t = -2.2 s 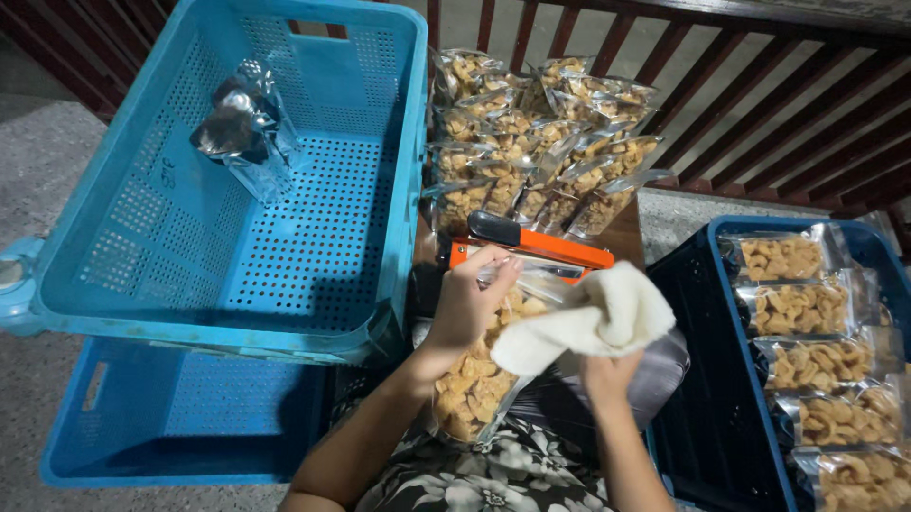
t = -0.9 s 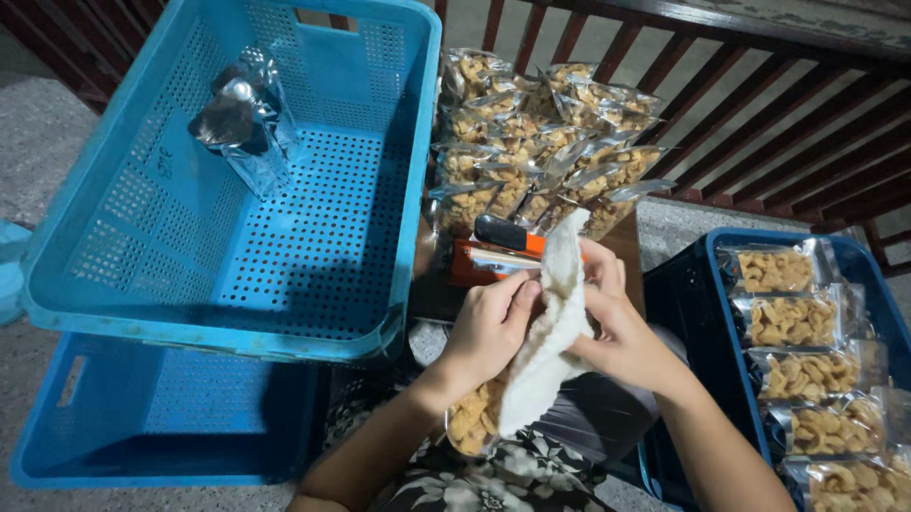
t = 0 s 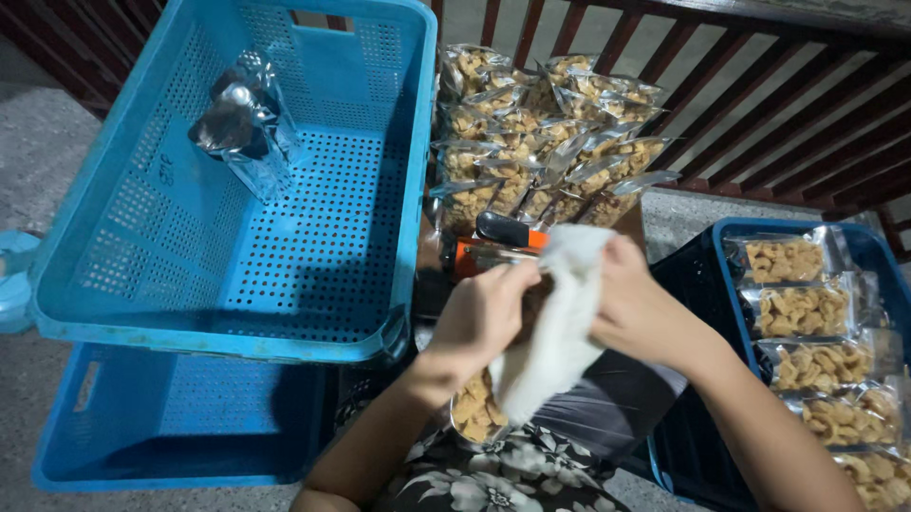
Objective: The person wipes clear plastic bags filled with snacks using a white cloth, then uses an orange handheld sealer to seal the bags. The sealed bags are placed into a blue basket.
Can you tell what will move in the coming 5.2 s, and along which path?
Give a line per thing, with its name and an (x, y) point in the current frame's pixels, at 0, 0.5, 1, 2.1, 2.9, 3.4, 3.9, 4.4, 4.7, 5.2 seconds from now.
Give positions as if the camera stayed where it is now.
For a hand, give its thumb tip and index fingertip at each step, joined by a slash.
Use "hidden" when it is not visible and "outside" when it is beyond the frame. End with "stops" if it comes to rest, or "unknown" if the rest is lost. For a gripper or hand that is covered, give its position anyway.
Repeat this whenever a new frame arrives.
white cloth: (558, 320) (573, 327) (586, 330) (567, 277) (549, 338) (580, 312) (656, 294) (583, 235) (557, 231) (589, 223)
clear snack bag: (487, 377) (498, 347) (549, 302) (512, 210) (521, 249) (572, 243) (714, 194) (614, 186) (535, 191) (528, 192)
left hand: (520, 282)/(533, 276) (505, 260)/(518, 257) (537, 201)/(518, 176) (514, 250)/(500, 216) (467, 215)/(498, 193) (578, 261)/(551, 227) (696, 208)/(716, 175) (584, 188)/(619, 163) (515, 185)/(534, 168) (541, 230)/(542, 190)
right hand: (573, 307)/(555, 270) (596, 311)/(586, 280) (556, 314)/(555, 293) (529, 281)/(527, 255) (520, 364)/(535, 299) (561, 259)/(568, 233) (678, 286)/(675, 272) (592, 219)/(594, 204) (548, 211)/(549, 197) (584, 225)/(590, 203)

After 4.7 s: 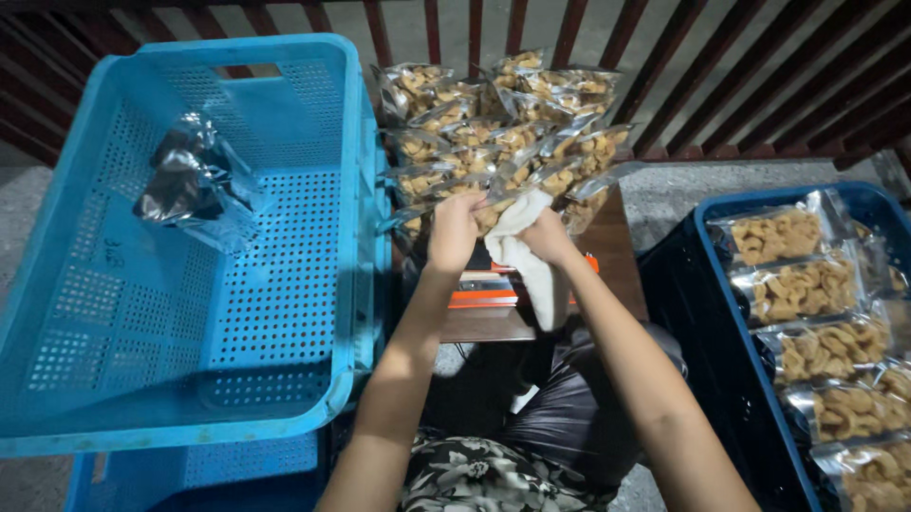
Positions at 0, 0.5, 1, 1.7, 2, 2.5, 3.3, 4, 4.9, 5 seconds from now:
white cloth: (524, 249) (544, 242) (394, 303) (449, 252) (588, 219) (571, 367) (487, 321) (487, 337) (472, 343) (474, 340)
clear snack bag: (491, 213) (467, 223) stops
clear snack bag: (192, 206) (192, 206) (193, 219) (207, 215) (341, 252) (465, 372) (435, 389) (433, 391) (430, 420) (428, 423)
left hand: (467, 212)/(484, 192) (468, 276)/(463, 235) (188, 197)/(158, 186) (184, 162)/(199, 179) (492, 296)/(471, 260) (492, 287)/(488, 272) (458, 299)/(456, 283) (467, 303)/(469, 293) (453, 313)/(465, 297) (454, 311)/(465, 299)
right hand: (511, 229)/(510, 215) (540, 245)/(543, 222) (386, 289)/(371, 266) (473, 231)/(454, 222) (567, 256)/(557, 236) (562, 320)/(565, 301) (485, 353)/(491, 304) (501, 324)/(506, 295) (478, 347)/(463, 323) (482, 350)/(473, 320)

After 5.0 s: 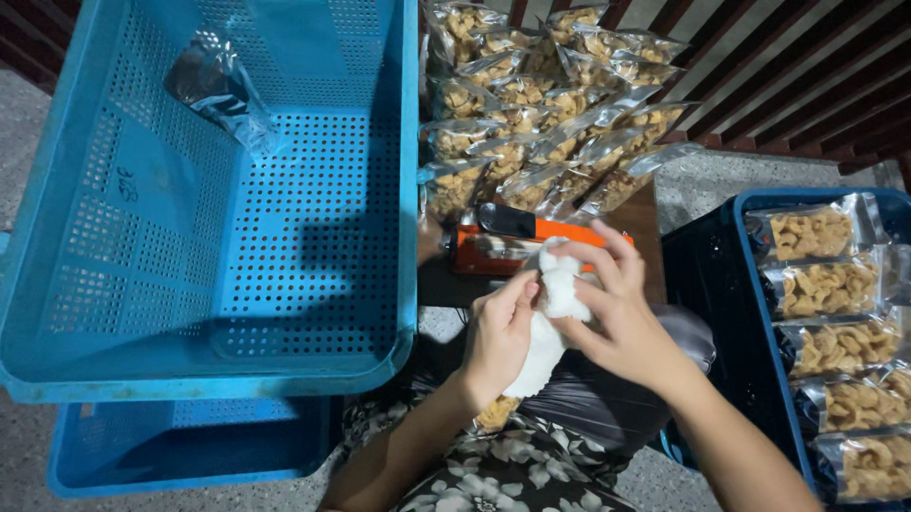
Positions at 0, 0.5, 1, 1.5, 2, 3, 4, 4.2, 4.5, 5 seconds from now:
white cloth: (549, 313) (558, 314) (586, 284) (563, 353) (586, 347) (558, 320) (591, 285) (611, 299) (604, 351) (616, 262)
clear snack bag: (501, 395) (506, 376) (501, 303) (488, 382) (558, 319) (520, 248) (564, 256) (611, 246) (657, 223) (625, 181)
left hand: (532, 281)/(540, 268) (541, 276)/(549, 263) (520, 294)/(512, 265) (540, 297)/(548, 285) (557, 206)/(564, 205) (507, 289)/(528, 264) (553, 272)/(560, 255) (597, 257)/(589, 227) (657, 177)/(649, 175) (633, 159)/(656, 142)
right hand: (558, 324)/(551, 292) (576, 315)/(567, 285) (594, 283)/(598, 245) (583, 314)/(581, 287) (590, 337)/(600, 306) (521, 352)/(555, 302) (574, 289)/(590, 241) (574, 312)/(602, 269) (638, 323)/(646, 302) (622, 207)/(639, 160)

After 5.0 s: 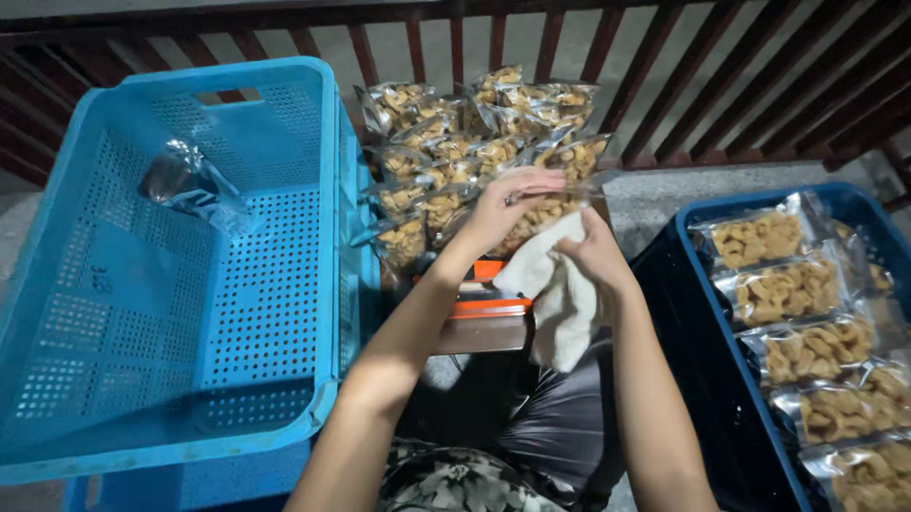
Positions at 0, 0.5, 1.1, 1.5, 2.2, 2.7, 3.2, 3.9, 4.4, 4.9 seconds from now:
white cloth: (558, 292) (540, 286) (500, 318) (380, 331) (283, 235) (314, 258) (532, 392) (537, 353) (499, 385) (528, 408)
clear snack bag: (544, 216) (523, 228) (496, 239) stops
clear snack bag: (196, 188) (196, 188) (196, 188) (196, 188) (196, 203) (221, 225) (428, 477) (464, 465) (466, 492) (472, 505)
left hand: (542, 196)/(558, 178) (497, 223)/(508, 209) (476, 311)/(485, 292) (300, 238)/(303, 228) (177, 179)/(170, 185) (225, 279)/(222, 277) (435, 372)/(413, 313) (476, 369)/(476, 351) (468, 366)/(490, 363) (485, 381)/(510, 381)
right hand: (553, 239)/(562, 194) (532, 241)/(552, 223) (523, 328)/(519, 311) (389, 298)/(371, 282) (253, 241)/(261, 205) (273, 293)/(281, 231) (521, 350)/(527, 321) (529, 392)/(535, 356) (488, 416)/(468, 379) (515, 442)/(501, 390)

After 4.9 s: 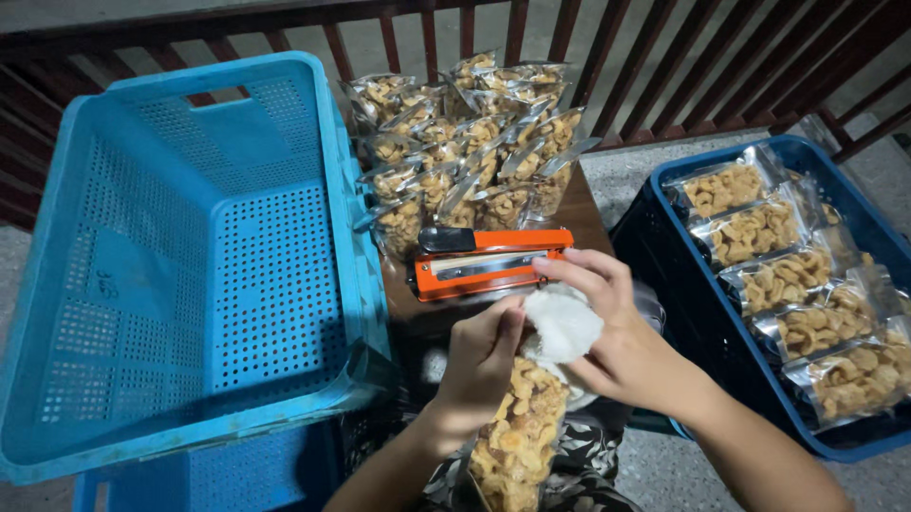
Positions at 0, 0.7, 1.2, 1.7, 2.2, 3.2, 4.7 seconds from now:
white cloth: (562, 327) (601, 309) (578, 360) (581, 330) (589, 327) (565, 257) (510, 347)
clear snack bag: (520, 427) (513, 407) (510, 416) (510, 411) (497, 386) (514, 206) (497, 231)
left hand: (521, 308)/(540, 311) (499, 305)/(494, 320) (495, 315)/(502, 302) (506, 308)/(513, 308) (475, 283)/(479, 287) (522, 283)/(518, 242) (472, 241)/(451, 206)
right hand: (554, 361)/(536, 313) (607, 312)/(594, 287) (546, 331)/(552, 314) (574, 336)/(555, 306) (583, 310)/(578, 286) (514, 295)/(512, 245) (552, 327)/(552, 292)

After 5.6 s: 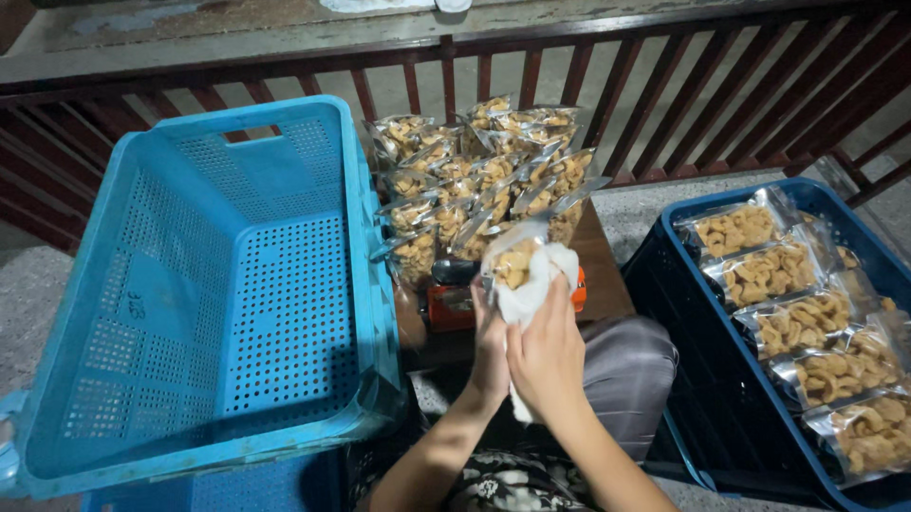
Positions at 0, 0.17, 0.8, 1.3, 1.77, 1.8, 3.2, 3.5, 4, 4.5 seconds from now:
white cloth: (538, 292) (533, 331) (453, 318) (352, 416) (371, 396) stops
clear snack bag: (512, 270) (495, 272) (414, 292) (485, 322) (522, 308) (525, 310) (557, 379) (565, 379) (567, 356) (579, 343)
orange heat sealer: (498, 294) (498, 294) (498, 294) (498, 294) (498, 294) (498, 294) (566, 298) (560, 290) (605, 278) (585, 279)
left hand: (498, 293)/(500, 269) (462, 270)/(478, 250) (443, 304)/(475, 281) (426, 315)/(461, 300) (487, 277)/(512, 273) (491, 276)/(512, 273) (487, 289)/(466, 280) (543, 299)/(520, 277) (579, 295)/(556, 274) (484, 265)/(486, 269)
right hand: (508, 317)/(546, 270) (500, 351)/(541, 303) (450, 335)/(431, 277) (370, 437)/(345, 380) (533, 317)/(530, 276) (534, 321)/(529, 282) (572, 381)/(556, 364) (583, 385)/(567, 369) (582, 357)/(565, 344) (596, 340)/(578, 332)

